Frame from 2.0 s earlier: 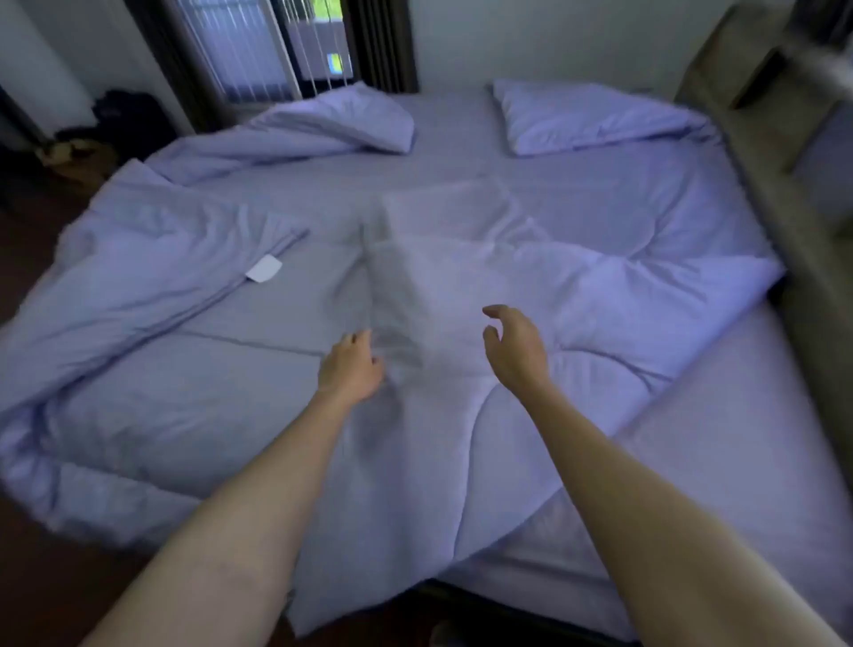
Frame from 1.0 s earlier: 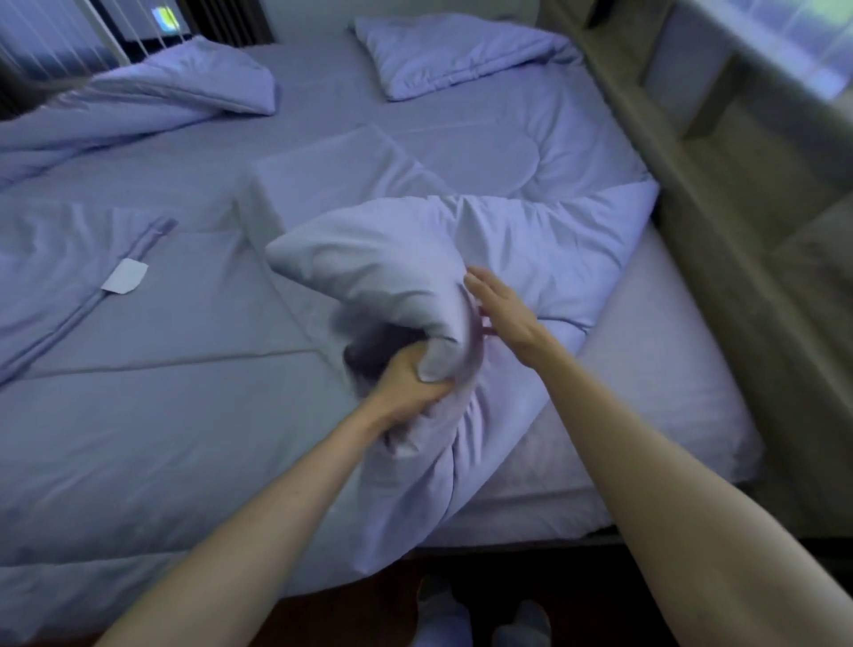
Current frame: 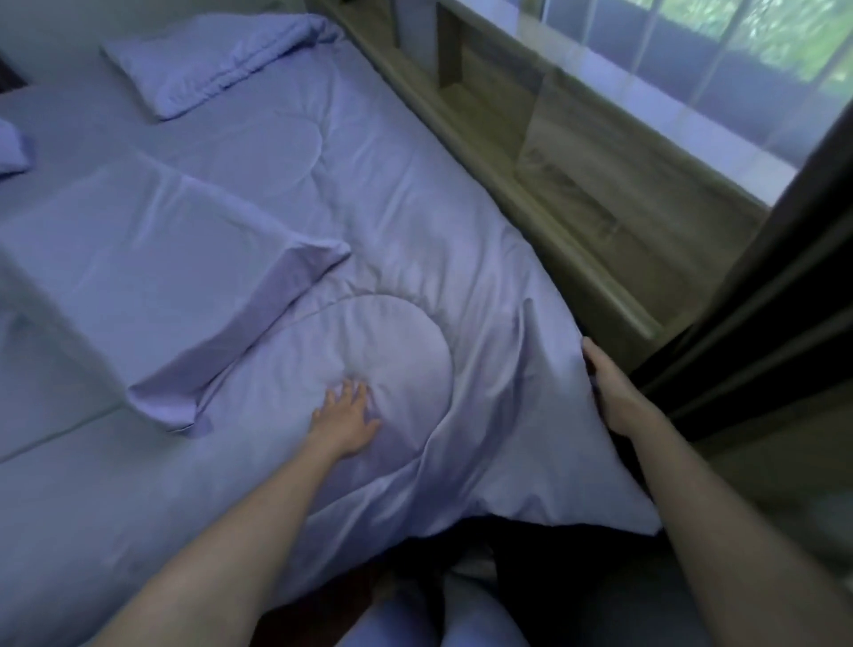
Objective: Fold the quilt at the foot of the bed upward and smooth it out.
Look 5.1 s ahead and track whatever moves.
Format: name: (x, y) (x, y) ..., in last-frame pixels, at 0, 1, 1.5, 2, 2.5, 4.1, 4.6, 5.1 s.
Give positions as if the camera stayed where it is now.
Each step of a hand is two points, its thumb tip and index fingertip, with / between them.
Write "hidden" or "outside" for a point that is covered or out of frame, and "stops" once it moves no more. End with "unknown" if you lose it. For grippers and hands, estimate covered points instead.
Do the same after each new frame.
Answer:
lavender quilt: (267, 360) (54, 316) (54, 316) (54, 316) (54, 316) outside outside outside
left hand: (379, 417)/(361, 380) outside outside outside outside outside unknown
right hand: (573, 342)/(561, 363) (20, 385)/outside outside outside outside outside outside outside

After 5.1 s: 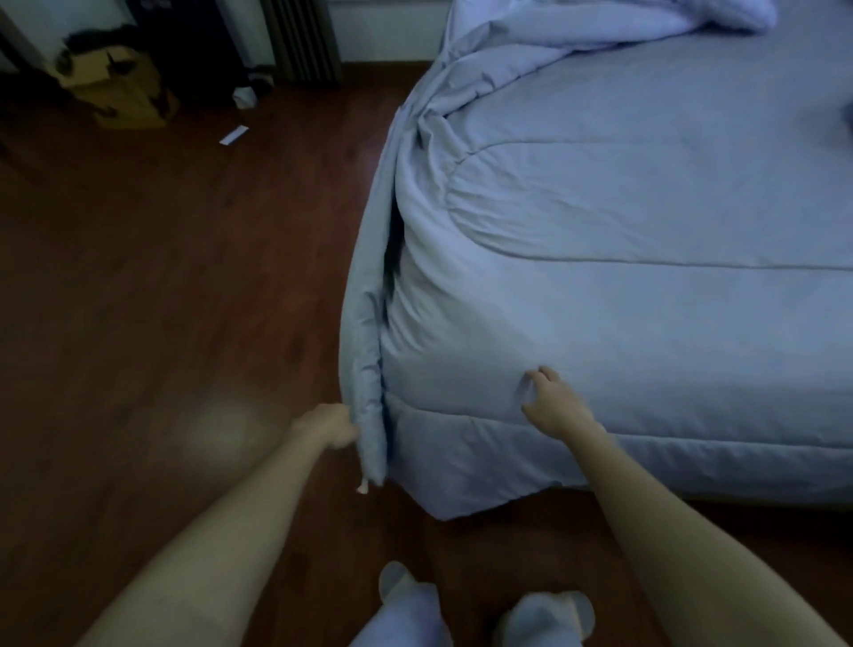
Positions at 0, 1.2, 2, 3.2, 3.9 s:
lavender quilt: (653, 227) (633, 109) (633, 109) (633, 109) (617, 95)
left hand: (372, 407)/(363, 402) outside outside outside (542, 6)/outside
right hand: (525, 400)/(529, 374) outside outside (518, 15)/(524, 33) (443, 27)/(469, 47)

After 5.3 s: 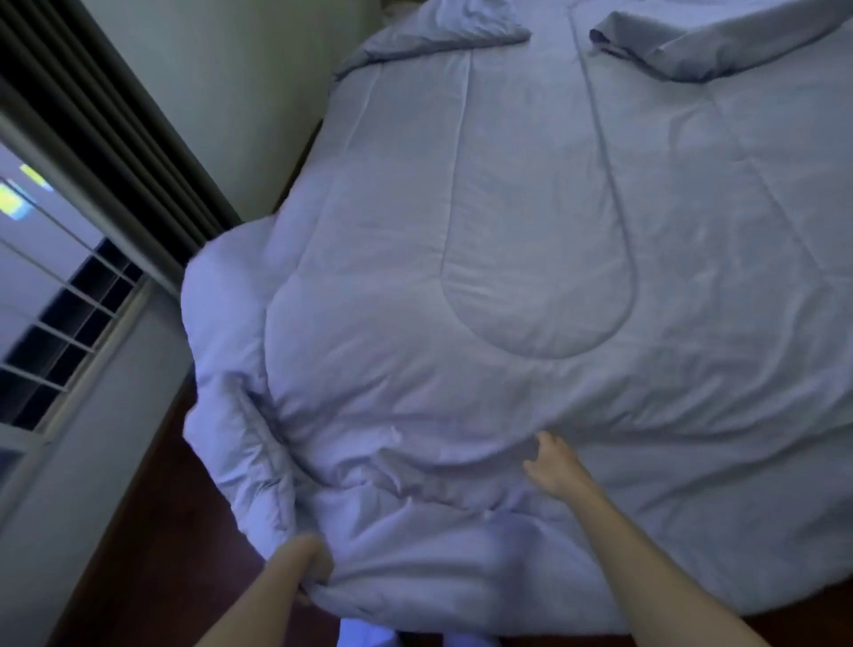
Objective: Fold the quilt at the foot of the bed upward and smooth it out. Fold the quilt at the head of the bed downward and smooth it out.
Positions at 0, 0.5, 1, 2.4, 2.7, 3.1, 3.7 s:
lavender quilt: (573, 253) (546, 235) (549, 157) stops
left hand: (326, 574)/(325, 583) (299, 541)/(273, 519) (123, 319)/(150, 302) outside outside outside outside
right hand: (526, 463)/(538, 442) (437, 453)/(444, 431) (247, 295)/(240, 276) outside outside outside outside

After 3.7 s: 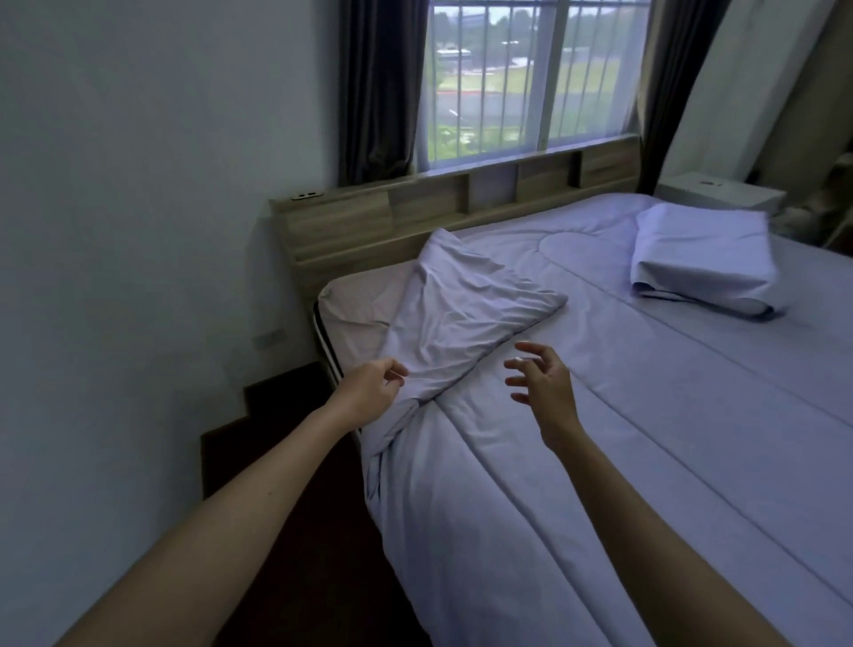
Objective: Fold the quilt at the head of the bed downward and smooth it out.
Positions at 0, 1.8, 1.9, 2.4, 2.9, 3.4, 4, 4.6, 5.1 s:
lavender quilt: (653, 387) (481, 297) (478, 295) (740, 476) stops
left hand: (396, 379)/(405, 374) (331, 309)/(341, 291) (326, 311)/(330, 294) (356, 316)/(369, 309) (395, 320)/(412, 313) (351, 284)/(339, 286) (425, 347)/(438, 348) (487, 364)/(492, 349) (576, 553)/(603, 532)
right hand: (517, 358)/(515, 345) (388, 361)/(412, 355) (386, 365)/(409, 357) (388, 358)/(411, 356) (386, 347)/(407, 352) (428, 354)/(454, 368) (446, 410)/(472, 419) (465, 431)/(487, 427) outside

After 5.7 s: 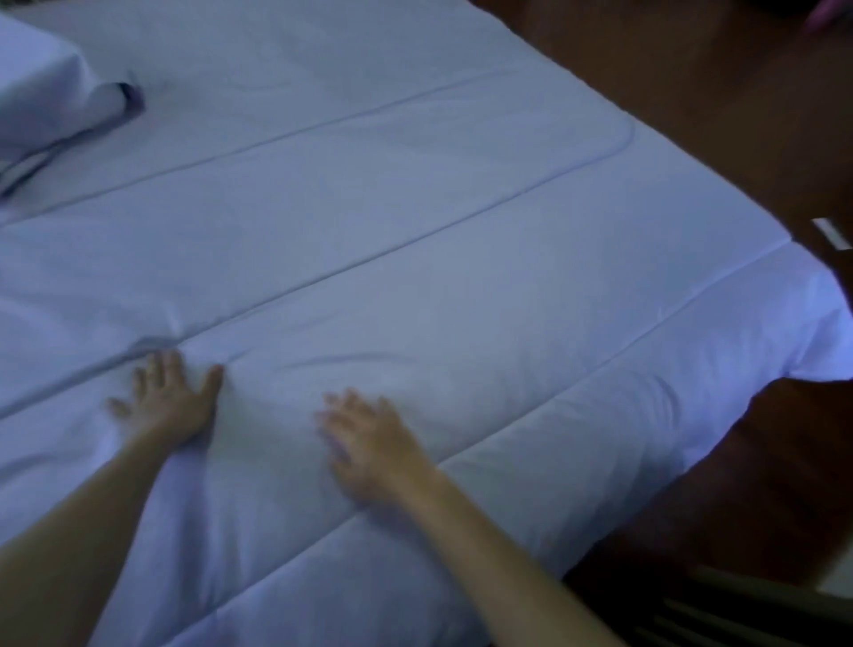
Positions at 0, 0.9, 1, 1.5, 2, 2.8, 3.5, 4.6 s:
left hand: (218, 368)/(169, 355) (666, 323)/(640, 292) (679, 314)/(660, 288) (555, 269)/(511, 258) (751, 257)/(746, 262) outside outside/(678, 12) (516, 67)/(495, 75)
right hand: (330, 455)/(321, 419) (782, 277)/(776, 261) (812, 249)/(796, 248) (707, 247)/(693, 227) (821, 229)/(802, 229) outside outside (485, 52)/(466, 60)

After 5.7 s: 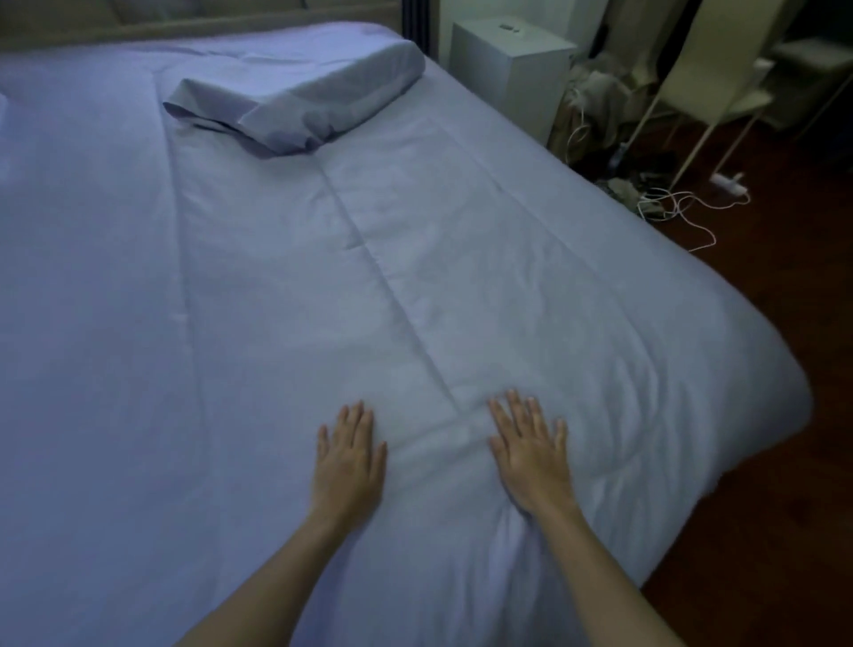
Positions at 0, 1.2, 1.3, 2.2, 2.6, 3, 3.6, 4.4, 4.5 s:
left hand: (395, 443)/(381, 419) (560, 329)/(540, 321) (641, 293)/(628, 290) outside outside outside outside (582, 122)/(562, 130) (566, 144)/(546, 152)
right hand: (505, 430)/(509, 401) (755, 361)/(757, 355) (797, 324)/(780, 330) outside outside outside outside (610, 44)/(608, 48) (585, 86)/(586, 88)

